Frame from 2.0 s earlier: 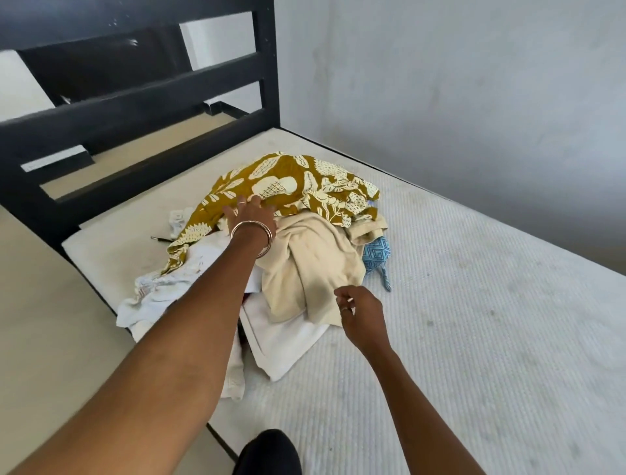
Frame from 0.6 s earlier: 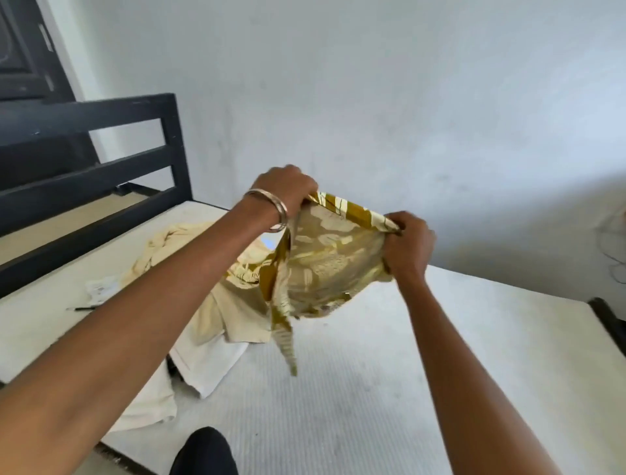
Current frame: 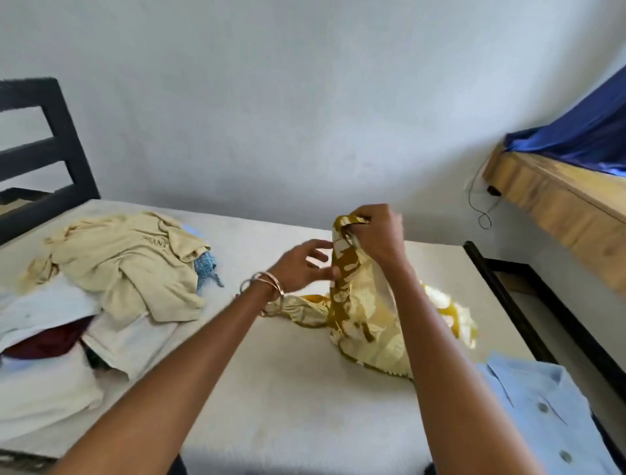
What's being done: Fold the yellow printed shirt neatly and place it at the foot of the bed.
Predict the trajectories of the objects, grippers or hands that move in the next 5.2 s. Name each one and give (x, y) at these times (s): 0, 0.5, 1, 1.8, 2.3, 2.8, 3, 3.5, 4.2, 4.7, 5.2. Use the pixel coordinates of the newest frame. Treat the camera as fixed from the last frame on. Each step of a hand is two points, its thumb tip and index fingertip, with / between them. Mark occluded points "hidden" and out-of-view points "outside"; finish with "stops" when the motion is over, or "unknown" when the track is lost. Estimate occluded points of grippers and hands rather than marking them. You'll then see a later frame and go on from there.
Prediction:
yellow printed shirt: (364, 299) (346, 303) (329, 324) (295, 390) (294, 385) (294, 386) (294, 387) (294, 385) (299, 377) stops
left hand: (337, 272)/(332, 251) (318, 248)/(314, 239) (230, 291)/(237, 284) (242, 338)/(239, 348) (267, 416)/(284, 392) (250, 411)/(259, 402) (268, 429)/(269, 414) (267, 405)/(265, 412) (298, 397)/(295, 390) (304, 405)/(305, 394) (307, 395)/(306, 387)
right hand: (349, 228)/(347, 224) (366, 269)/(380, 253) (397, 279)/(402, 294) (348, 358)/(354, 360) (329, 410)/(321, 389) (341, 421)/(337, 413) (333, 422)/(332, 419) (344, 422)/(339, 420) (304, 398)/(303, 394) (314, 404)/(309, 396) (312, 389)/(310, 389)

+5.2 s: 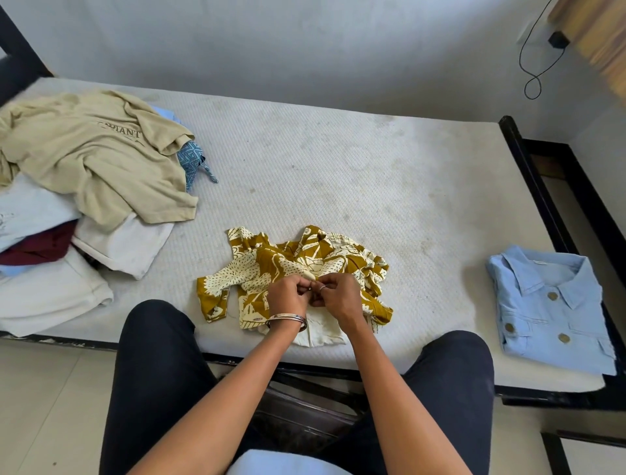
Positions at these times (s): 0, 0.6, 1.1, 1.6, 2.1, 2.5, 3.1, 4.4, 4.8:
yellow printed shirt: (304, 276) (305, 277) (300, 278) (286, 256) (300, 241) (302, 244) (302, 260) (301, 244) (302, 245)
left hand: (312, 292)/(311, 285) (300, 275)/(307, 267) (275, 317)/(277, 307) (265, 275)/(249, 273) (258, 291)/(247, 272) (261, 266)/(248, 261) (258, 308)/(255, 303) (298, 281)/(292, 266) (300, 284)/(304, 273)
right hand: (316, 286)/(314, 287) (317, 281)/(313, 280) (304, 303)/(315, 305) (304, 179)/(300, 184) (334, 273)/(337, 274) (319, 306)/(325, 289) (338, 306)/(330, 302) (313, 281)/(305, 272) (315, 285)/(314, 278)

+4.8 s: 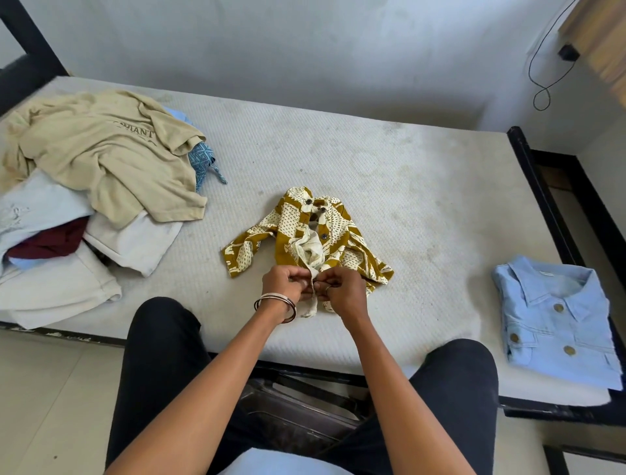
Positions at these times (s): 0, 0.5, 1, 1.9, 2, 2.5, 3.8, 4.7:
yellow printed shirt: (310, 248) (311, 245) (311, 245) (318, 241) (318, 236) (346, 224) (330, 165) (324, 257)
left hand: (306, 287)/(311, 277) (318, 281)/(316, 273) (300, 265)/(303, 255) (317, 276)/(314, 271) (316, 260)/(312, 258) (298, 226)/(298, 201) (261, 89)/(262, 88) (236, 302)/(240, 298)
right hand: (322, 288)/(320, 282) (327, 282)/(323, 276) (327, 266)/(329, 252) (354, 292)/(353, 278) (363, 278)/(358, 271) (414, 212)/(409, 200) (423, 155)/(421, 126) (394, 316)/(393, 310)

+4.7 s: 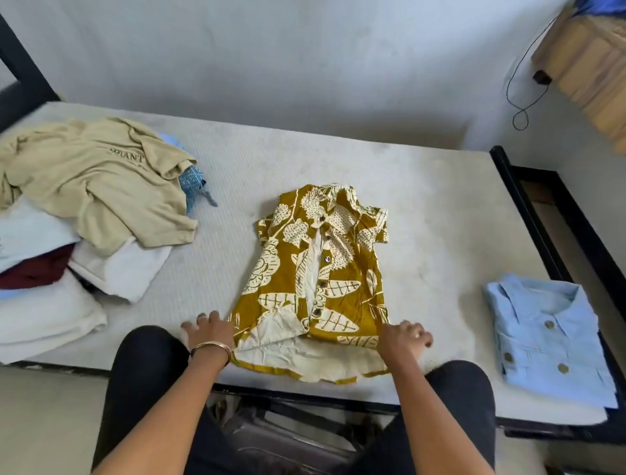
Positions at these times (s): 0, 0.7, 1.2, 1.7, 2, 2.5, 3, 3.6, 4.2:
left hand: (225, 328)/(231, 324) (275, 356)/(281, 321) (308, 337)/(301, 341) (314, 316)/(300, 305) (306, 308)/(305, 312) (310, 319)/(310, 315) (310, 321)/(310, 320) (302, 317)/(305, 325) (309, 308)/(313, 302)
right hand: (387, 339)/(386, 332) (355, 346)/(348, 348) (324, 329)/(325, 321) (335, 327)/(333, 324) (324, 322)/(318, 319) (323, 321)/(317, 315) (322, 320)/(318, 319) (316, 326)/(313, 322) (329, 318)/(324, 312)

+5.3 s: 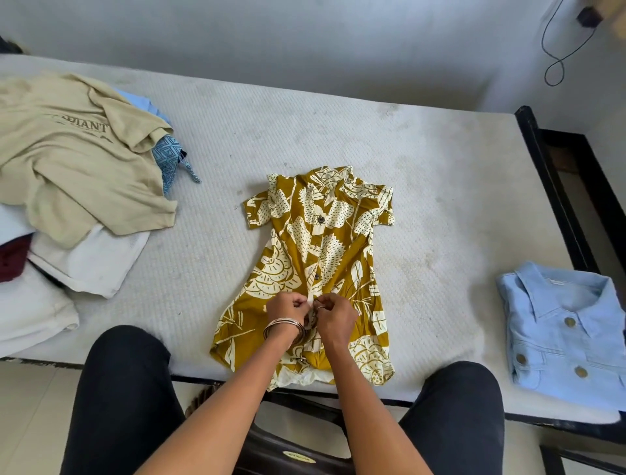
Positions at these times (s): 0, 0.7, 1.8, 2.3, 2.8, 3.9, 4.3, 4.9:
left hand: (309, 302)/(307, 301) (305, 302)/(307, 298) (302, 299)/(305, 300) (301, 296)/(300, 302) (295, 299)/(293, 307) (291, 291)/(290, 287) (301, 292)/(297, 289) (308, 300)/(308, 294)
right hand: (319, 305)/(317, 301) (319, 309)/(311, 303) (318, 304)/(314, 302) (310, 302)/(313, 303) (306, 311)/(310, 313) (307, 297)/(303, 292) (310, 301)/(305, 296) (319, 306)/(310, 299)

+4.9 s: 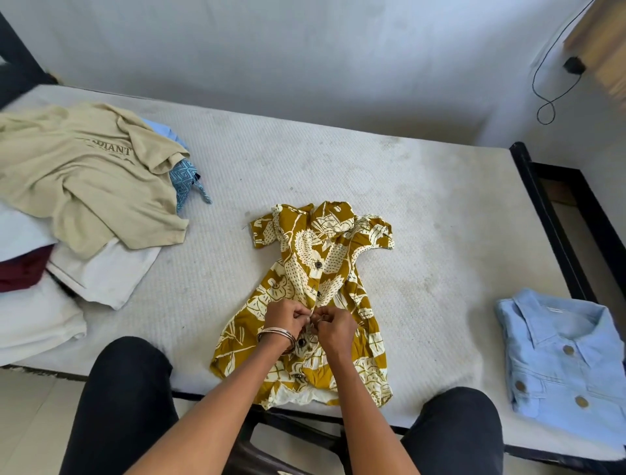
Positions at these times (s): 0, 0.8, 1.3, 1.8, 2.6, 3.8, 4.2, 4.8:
left hand: (309, 317)/(309, 312) (310, 311)/(308, 303) (304, 315)/(304, 304) (309, 315)/(304, 298) (296, 300)/(303, 292) (293, 305)/(287, 300) (295, 299)/(289, 302) (305, 309)/(303, 304)
right hand: (319, 325)/(311, 317) (315, 320)/(311, 318) (313, 319)/(311, 315) (313, 311)/(313, 313) (308, 336)/(308, 326) (312, 312)/(313, 311) (308, 310)/(311, 311) (313, 314)/(312, 314)

